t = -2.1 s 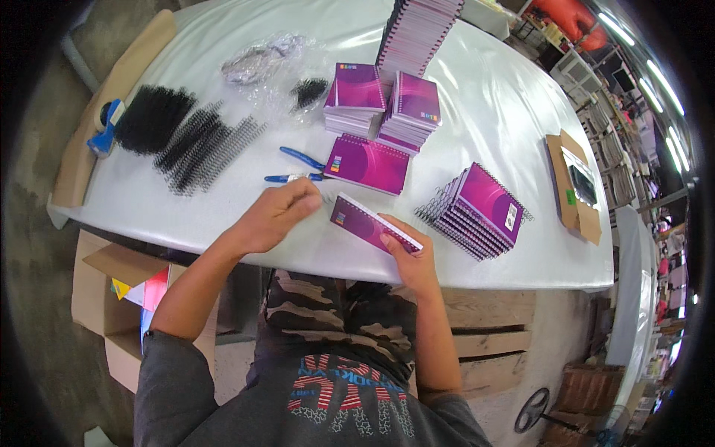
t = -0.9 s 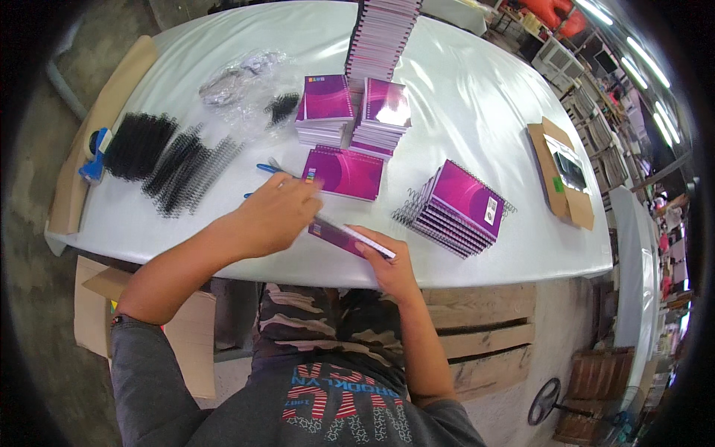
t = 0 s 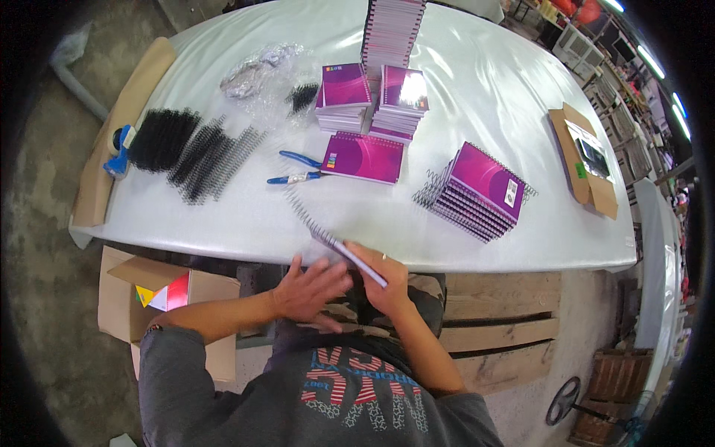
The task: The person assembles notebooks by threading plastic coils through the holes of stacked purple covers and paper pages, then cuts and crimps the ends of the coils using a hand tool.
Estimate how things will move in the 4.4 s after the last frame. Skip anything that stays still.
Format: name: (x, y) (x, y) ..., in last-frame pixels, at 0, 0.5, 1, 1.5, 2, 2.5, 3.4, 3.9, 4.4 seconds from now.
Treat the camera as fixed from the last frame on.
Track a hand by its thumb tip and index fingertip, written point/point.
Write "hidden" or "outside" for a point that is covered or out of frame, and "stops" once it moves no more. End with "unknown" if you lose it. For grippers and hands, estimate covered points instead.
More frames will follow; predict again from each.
purple notebook: (355, 263) (343, 279) (364, 268) (364, 277) (396, 304) (396, 333) (379, 336) (459, 272) (496, 177)
black spiral coil: (309, 221) (316, 222) (322, 223) (312, 209) (454, 264) (415, 313) (391, 318) (465, 303) (485, 194)
left hand: (340, 310)/(338, 246) (352, 283)/(310, 201) (355, 329)/(364, 264) (372, 303)/(344, 222) (385, 315)/(401, 284) (397, 310)/(403, 304) (379, 323)/(382, 314) (411, 287)/(426, 260) (454, 148)/(441, 149)
right hand: (359, 258)/(352, 239) (348, 271)/(334, 251) (357, 266)/(354, 242) (344, 273)/(346, 246) (387, 314)/(405, 262) (398, 315)/(406, 295) (391, 327)/(398, 313) (493, 290)/(509, 276) (509, 203)/(527, 200)

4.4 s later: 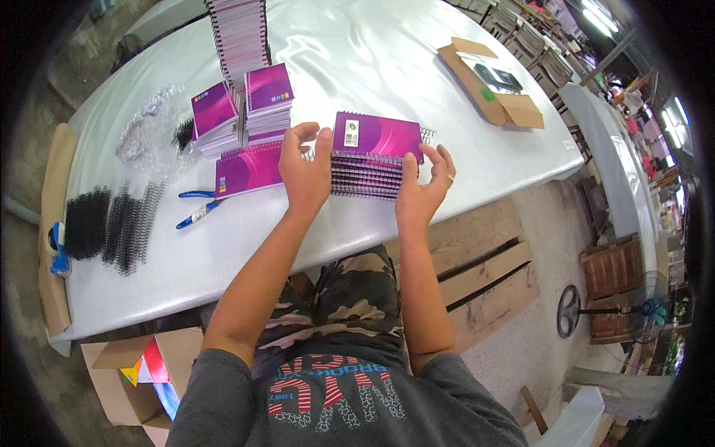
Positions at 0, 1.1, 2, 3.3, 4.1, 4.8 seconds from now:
purple notebook: (250, 169) (281, 238) (262, 236) (270, 234) (264, 287) (247, 294)
black spiral coil: hidden hidden (142, 210) (218, 229) (213, 269) (201, 272)
left hand: (325, 126)/(316, 132) (249, 252)/(239, 218) (145, 207)/(138, 213) (222, 238)/(222, 215) (255, 295)/(191, 246) (238, 286)/(178, 255)
right hand: (409, 155)/(429, 145) (296, 219)/(283, 207) (272, 239)/(258, 222) (275, 239)/(262, 224) (269, 286)/(252, 272) (259, 296)/(239, 276)

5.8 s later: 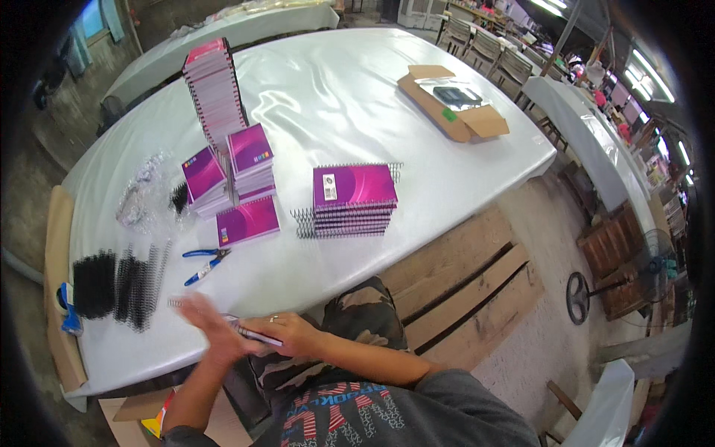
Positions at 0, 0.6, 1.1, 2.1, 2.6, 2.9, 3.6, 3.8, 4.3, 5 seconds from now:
purple notebook: (257, 336) (274, 341) (321, 342) (320, 337) (343, 351) (328, 345) (308, 329) (303, 331) (313, 335) (347, 239)
black spiral coil: (221, 316) (245, 278) (329, 327) (334, 324) (331, 321) (329, 319) (317, 307) (314, 313) (322, 313) (360, 208)
left hand: (276, 356)/(222, 316) (302, 363)/(247, 302) (316, 336)/(310, 323) (307, 329)/(305, 317) (328, 354)/(335, 346) (321, 330)/(323, 317) (293, 312)/(297, 301) (294, 319)/(291, 311) (301, 325)/(293, 316) (308, 231)/(297, 214)
right hand: (263, 341)/(244, 324) (268, 362)/(253, 305) (327, 337)/(326, 321) (318, 339)/(317, 316) (333, 395)/(314, 300) (318, 348)/(315, 284) (317, 314)/(316, 301) (315, 321)/(314, 307) (323, 323)/(324, 310) (404, 232)/(426, 202)

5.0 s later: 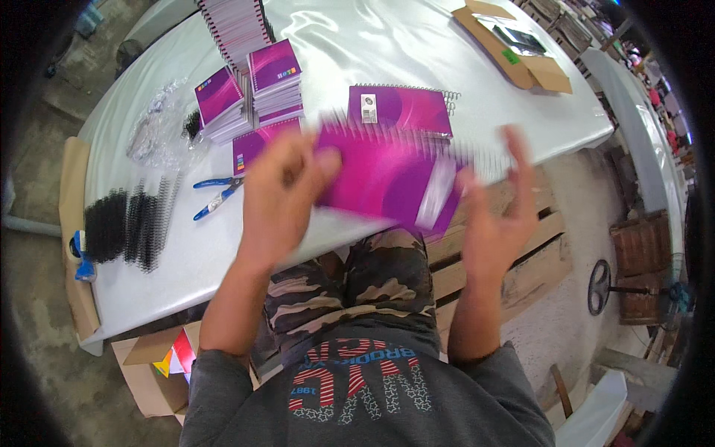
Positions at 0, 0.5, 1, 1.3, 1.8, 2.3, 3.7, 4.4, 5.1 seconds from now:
purple notebook: (385, 177) (391, 106) stops
purple notebook: (259, 145) (259, 145) (260, 146) (292, 212) (272, 227) (274, 213) (281, 220) (266, 272) (287, 267)
black spiral coil: (408, 139) (402, 85) stops
black spiral coil: hidden hidden hidden hidden hidden (216, 206) (221, 209) (222, 260) (209, 240)
left hand: (335, 162)/(323, 139) (346, 100)/(338, 101) (270, 164)/(269, 146) (277, 229)/(285, 209) (234, 228)/(230, 211) (206, 209)/(214, 218) (248, 232)/(242, 198) (271, 272)/(203, 231) (297, 300)/(229, 250)
right hand: (461, 178)/(493, 146) (433, 112)/(437, 110) (392, 191)/(396, 176) (319, 201)/(304, 193) (290, 233)/(272, 216) (292, 217)/(276, 200) (290, 228)/(271, 213) (281, 271)/(252, 261) (283, 270)/(261, 254)

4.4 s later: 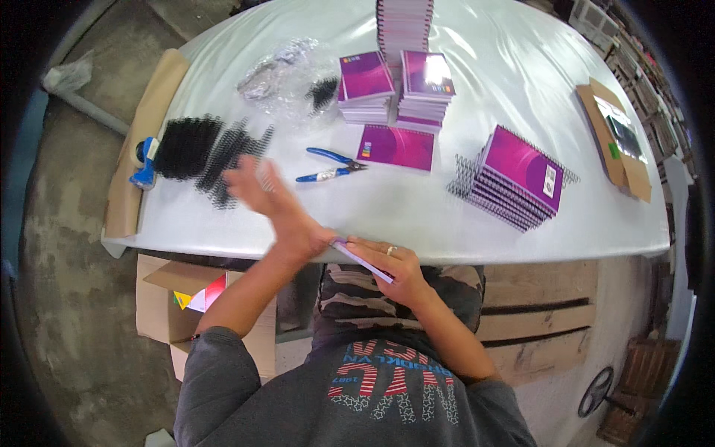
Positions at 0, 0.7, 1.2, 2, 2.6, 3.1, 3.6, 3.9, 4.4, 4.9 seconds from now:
purple notebook: (362, 260) (382, 264) (385, 272) (419, 296) (422, 294) (411, 301) (563, 154) (523, 166) stops
purple notebook: (395, 148) (395, 148) (395, 148) (395, 148) (395, 148) (395, 148) (395, 148) (395, 148) (395, 148) (401, 220)
black spiral coil: (318, 231) (315, 207) (354, 227) (427, 266) (434, 285) (431, 293) (539, 173) (512, 186) hidden hidden
left hand: (359, 261)/(313, 196) (374, 296)/(334, 226) (387, 297)/(380, 231) (410, 270)/(419, 257) (407, 282)/(417, 271) (402, 285)/(404, 271) (514, 125)/(501, 100) (487, 142)/(483, 137) (435, 132)/(428, 120) (390, 257)/(403, 220)
right hand: (370, 264)/(353, 245) (372, 264)/(362, 242) (367, 270)/(362, 240) (424, 279)/(429, 264) (418, 289)/(433, 283) (418, 296)/(433, 282) (581, 200)/(585, 206) (549, 190)/(554, 188) (556, 225)/(576, 216) (417, 264)/(389, 273)

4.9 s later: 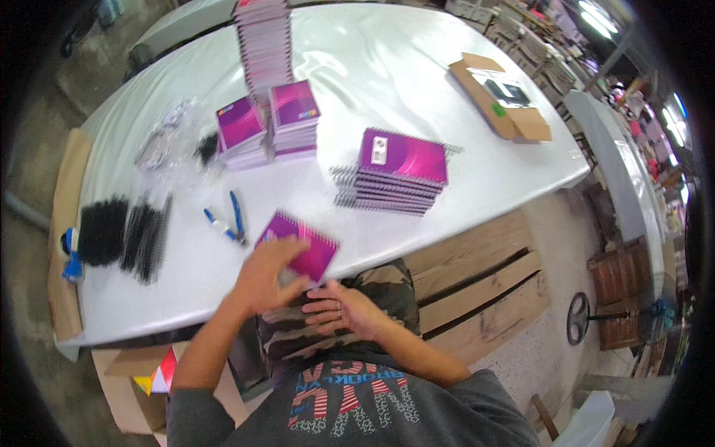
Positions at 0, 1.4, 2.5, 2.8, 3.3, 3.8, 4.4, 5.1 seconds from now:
purple notebook: (298, 246) (282, 249) (284, 241) (285, 243) (289, 247) (293, 266) (296, 289) (296, 291)
black spiral coil: hidden (167, 223) (233, 236) (229, 235) (204, 253) (224, 242) (227, 260) (251, 267)
blue-handled cutting pliers: (230, 222) (212, 225) stops
left hand: (302, 282)/(302, 245) (167, 230)/(156, 228) (232, 232)/(232, 249) (240, 240)/(233, 231) (255, 254)/(250, 241) (298, 306)/(265, 256) (302, 322)/(266, 266) (311, 335)/(282, 282)
right hand: (329, 280)/(309, 297) (294, 254)/(279, 238) (300, 245)/(291, 231) (301, 248)/(290, 235) (305, 248)/(293, 236) (304, 267)/(293, 254) (299, 290)/(281, 279) (289, 300)/(277, 276)

